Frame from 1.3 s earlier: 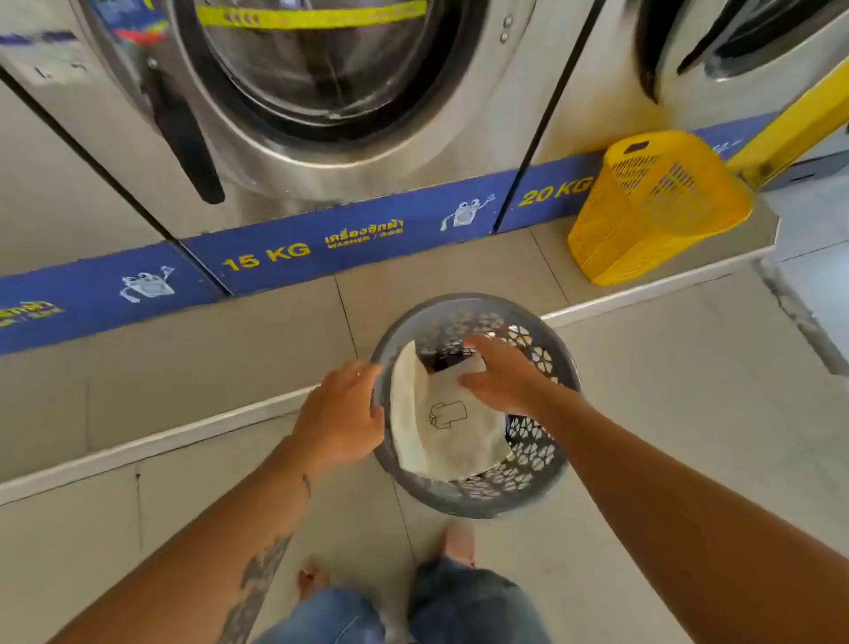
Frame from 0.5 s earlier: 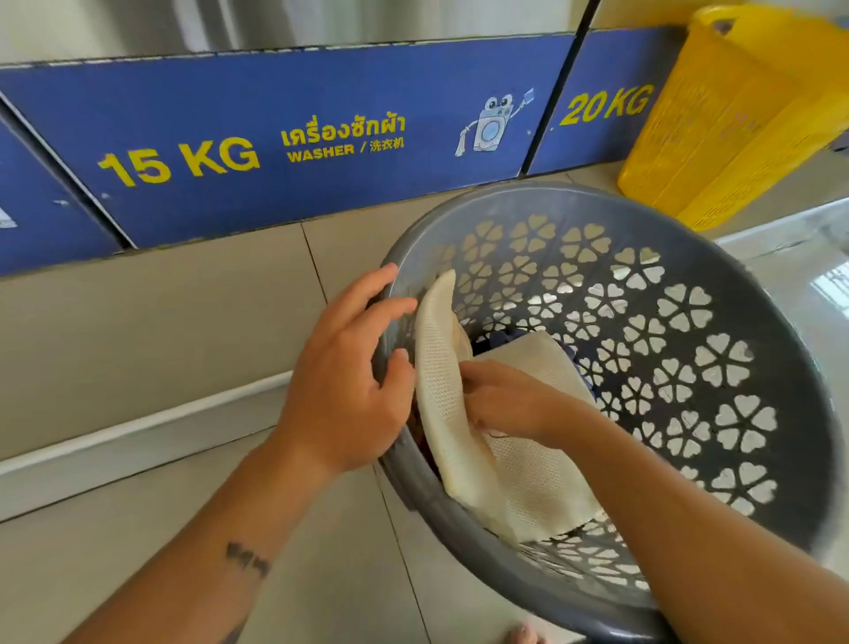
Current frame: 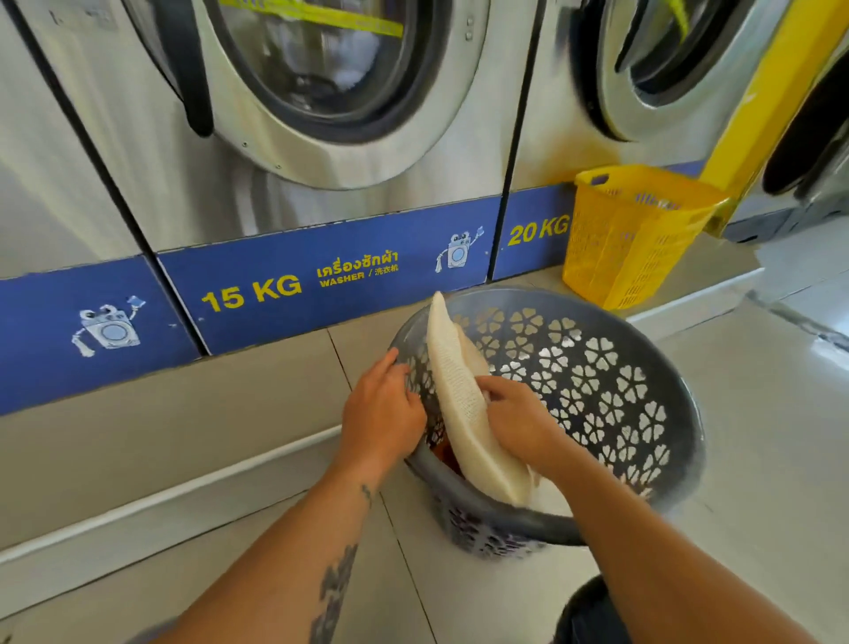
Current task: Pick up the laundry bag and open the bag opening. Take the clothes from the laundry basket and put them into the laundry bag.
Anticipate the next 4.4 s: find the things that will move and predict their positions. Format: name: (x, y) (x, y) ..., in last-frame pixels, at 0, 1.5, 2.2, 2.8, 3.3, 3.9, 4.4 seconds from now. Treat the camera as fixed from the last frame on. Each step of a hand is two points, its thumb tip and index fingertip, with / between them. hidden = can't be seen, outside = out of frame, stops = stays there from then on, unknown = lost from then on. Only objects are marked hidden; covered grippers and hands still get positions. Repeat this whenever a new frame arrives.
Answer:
cream mesh laundry bag: (471, 418) (62, 602) (217, 494) (303, 517) (278, 552) (333, 502) (335, 505)
red garment with white trim: (446, 455) (446, 455) (446, 455) (446, 455) (508, 466) (499, 450) (498, 454)
left hand: (404, 388)/(406, 365) (38, 502)/(38, 450) (171, 467)/(212, 422) (282, 467)/(324, 446) (276, 489)/(297, 443) (315, 456)/(341, 426) (320, 460)/(341, 429)
right hand: (492, 398)/(468, 378) (200, 550)/(180, 482) (336, 474)/(330, 465) (424, 389)/(403, 376) (473, 471)/(458, 431) (483, 480)/(489, 468) (482, 501)/(482, 486)

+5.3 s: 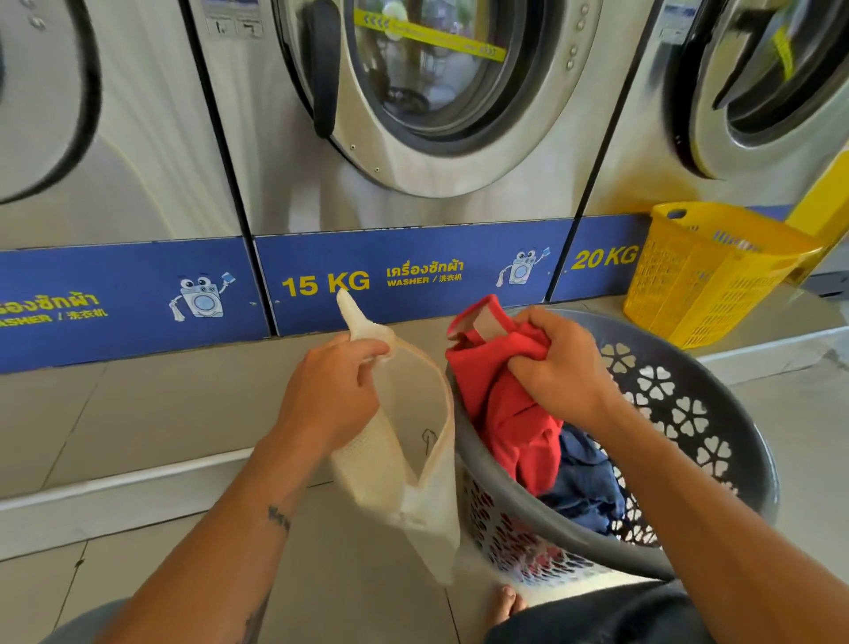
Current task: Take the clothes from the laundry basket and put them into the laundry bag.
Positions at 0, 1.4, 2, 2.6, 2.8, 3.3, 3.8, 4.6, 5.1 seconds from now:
cream mesh laundry bag: (402, 445) (357, 467) (360, 462) (356, 457) (356, 466) (363, 469) (362, 464) (350, 466) (338, 470)
red garment with white trim: (507, 398) (430, 421) (437, 421) (433, 427) (434, 442) (439, 434) (417, 439) (395, 404) (369, 442)
left hand: (360, 363)/(388, 345) (347, 370)/(381, 342) (365, 374)/(393, 345) (369, 366)/(393, 331) (363, 368)/(385, 335) (375, 376)/(397, 342) (357, 367)/(389, 341) (352, 371)/(385, 338) (314, 364)/(349, 325)
right hand: (521, 359)/(510, 347) (452, 404)/(409, 379) (473, 432)/(457, 410) (409, 453)/(382, 425) (453, 399)/(434, 366) (469, 404)/(459, 400) (432, 418)/(399, 405) (386, 426)/(354, 407) (405, 431)/(381, 412)

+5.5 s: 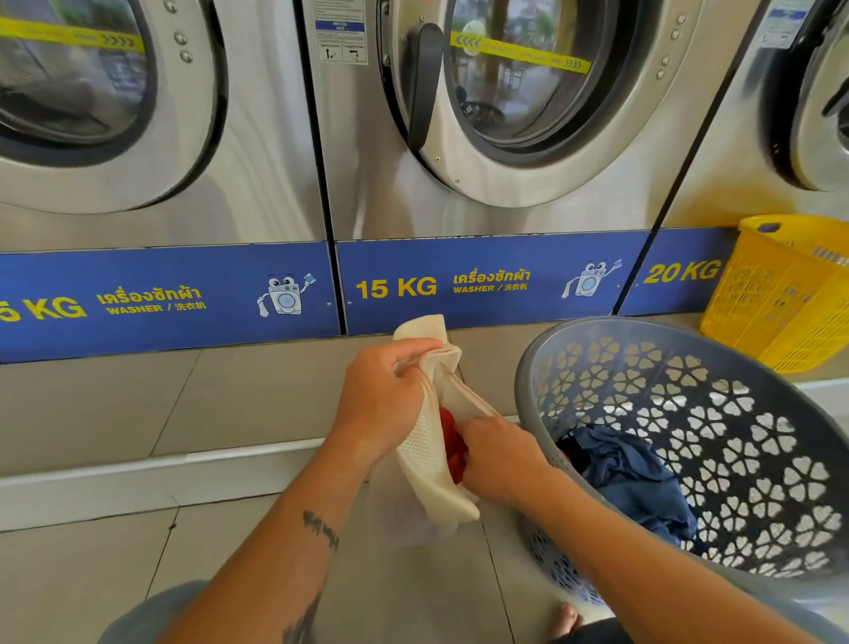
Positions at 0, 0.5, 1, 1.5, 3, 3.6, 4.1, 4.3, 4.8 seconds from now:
cream mesh laundry bag: (422, 458) (426, 475) (434, 520) (452, 500) (457, 504) (455, 473) (434, 468) (442, 472) (442, 474)
red garment with white trim: (451, 445) (450, 457) (451, 497) (481, 486) (487, 489) (483, 464) (467, 459) (475, 460) (476, 457)
blue garment: (630, 481) (630, 481) (630, 481) (629, 497) (626, 503) (587, 422) (560, 445) (561, 437) (581, 417)
left hand: (410, 364)/(446, 337) (398, 382)/(430, 359) (407, 448)/(427, 428) (443, 425)/(460, 403) (458, 432)/(472, 411) (418, 383)/(446, 356) (416, 381)/(439, 355) stops
right hand: (462, 455)/(458, 452) (467, 482)/(459, 442) (557, 412)/(531, 397) (575, 507)/(549, 459) (617, 478)/(624, 480) (605, 373)/(587, 369) (575, 433)/(548, 429) (548, 433)/(530, 387) (575, 379)/(572, 367)

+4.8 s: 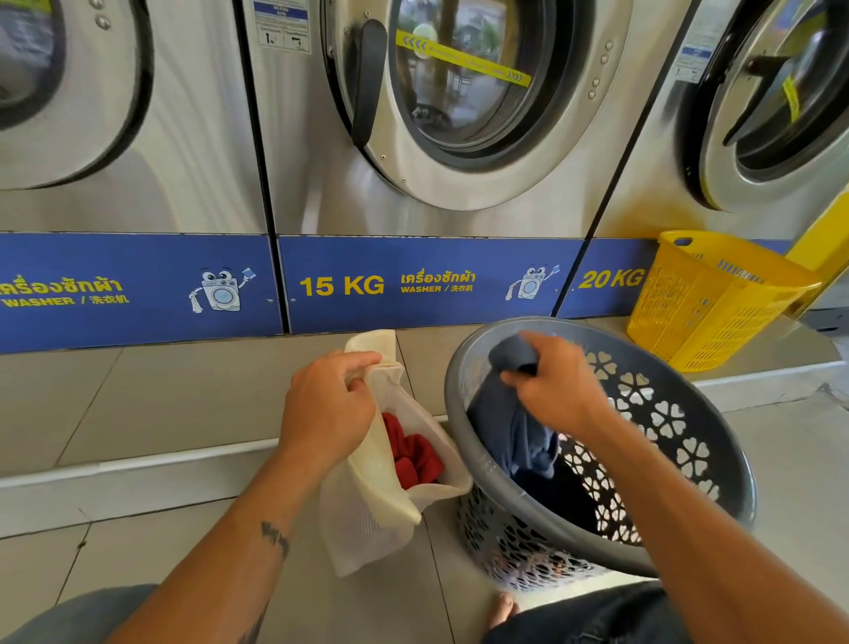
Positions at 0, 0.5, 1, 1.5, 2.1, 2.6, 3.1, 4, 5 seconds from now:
cream mesh laundry bag: (378, 471) (345, 473) (342, 480) (353, 466) (369, 491) (375, 483) (357, 497) (380, 492) (326, 493)
red garment with white trim: (413, 454) (386, 456) (381, 463) hidden hidden hidden hidden hidden hidden
blue garment: (511, 412) (445, 434) (440, 433) (441, 419) (440, 441) (422, 438) (404, 450) (393, 450) (363, 466)
left hand: (355, 376)/(377, 350) (339, 374)/(356, 345) (330, 378)/(354, 349) (357, 366)/(386, 334) (360, 387)/(392, 356) (367, 391)/(399, 357) (344, 386)/(381, 350) (353, 402)/(393, 365) (318, 386)/(356, 342)
right hand: (509, 376)/(506, 365) (451, 415)/(479, 360) (463, 415)/(476, 415) (388, 434)/(388, 414) (473, 418)/(484, 370) (423, 419)/(419, 399) (430, 424)/(407, 400) (395, 462)/(373, 473) (379, 454)/(354, 442)

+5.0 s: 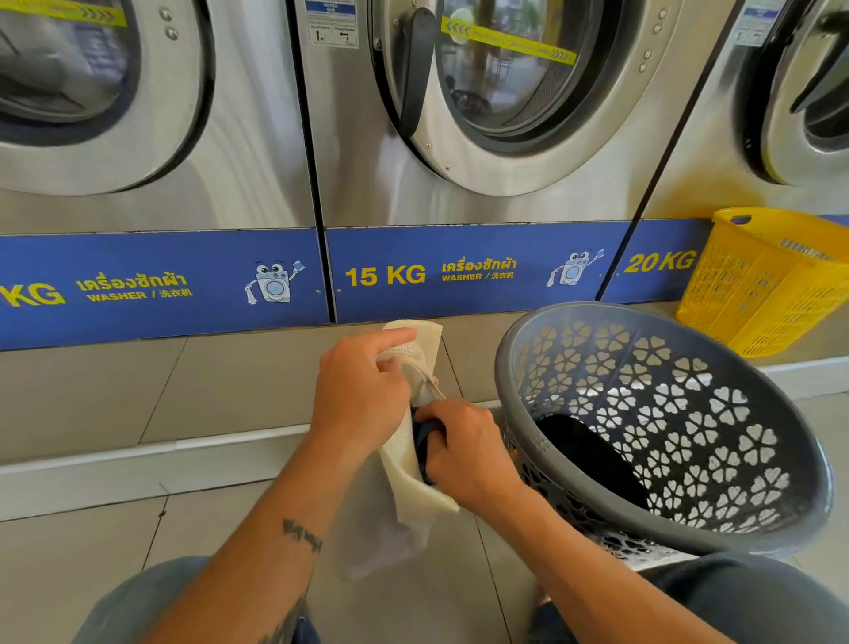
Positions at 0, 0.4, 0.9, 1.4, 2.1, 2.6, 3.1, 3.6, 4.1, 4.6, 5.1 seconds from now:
cream mesh laundry bag: (395, 465) (422, 482) (437, 500) (453, 482) (464, 469) (456, 469) (423, 448) (417, 447) (449, 462) (434, 452) (430, 449)
blue garment: (424, 442) (451, 445) (467, 470) (481, 457) (485, 449) (481, 440) (460, 416) hidden hidden hidden hidden
black garment: (590, 458) (590, 458) (590, 458) (595, 475) (587, 481) (592, 429) (536, 395) (519, 392) (522, 408) (517, 390) (523, 417)
left hand: (384, 365)/(417, 324) (397, 390)/(422, 352) (426, 417)/(443, 385) (446, 411)/(461, 380) (448, 403)/(465, 379) (415, 374)/(437, 343) (402, 346)/(423, 303) (412, 351)/(437, 311) (425, 359)/(449, 319) (419, 342)/(434, 296) (410, 353)/(429, 313)
right hand: (437, 432)/(412, 422) (472, 440)/(444, 404) (560, 410)/(538, 392) (576, 471)/(568, 420) (567, 462)/(561, 444) (596, 403)/(586, 389) (513, 395)/(506, 367) (469, 445)/(417, 431) (531, 397)/(543, 379) (501, 372)/(501, 360) (465, 415)/(438, 391)

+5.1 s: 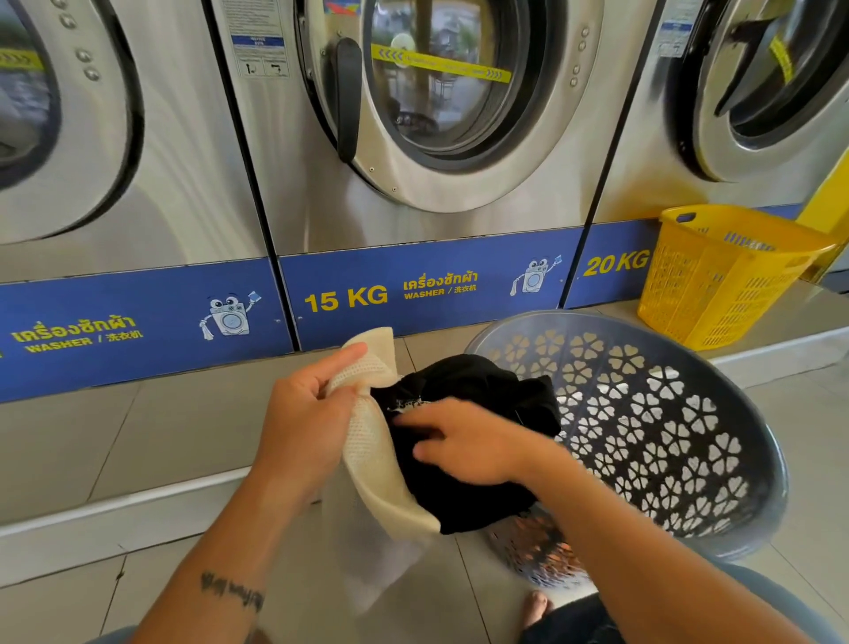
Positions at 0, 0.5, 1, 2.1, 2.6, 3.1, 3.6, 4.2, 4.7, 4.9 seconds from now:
cream mesh laundry bag: (378, 485) (378, 488) (380, 490) (349, 504) (359, 489) (347, 524) (310, 592) (331, 580) (331, 584) (335, 597)
black garment: (471, 441) (460, 450) (462, 444) (437, 463) (415, 525) (418, 509) (379, 578) (402, 574) (377, 551) (359, 544)
left hand: (352, 385)/(368, 342) (355, 387)/(374, 345) (360, 378)/(376, 333) (354, 400)/(370, 347) (384, 405)/(402, 357) (335, 437)/(358, 383) (308, 501)/(334, 452) (302, 515)/(343, 466) (307, 490)/(306, 453) (308, 529)/(313, 465)
right hand: (418, 441)/(391, 418) (468, 419)/(468, 395) (431, 401)/(426, 385) (452, 429)/(444, 400) (374, 458)/(362, 470) (381, 463)/(396, 432) (362, 528)/(338, 515) (384, 524)/(371, 522) (387, 600)/(392, 497) (382, 547)/(385, 507)

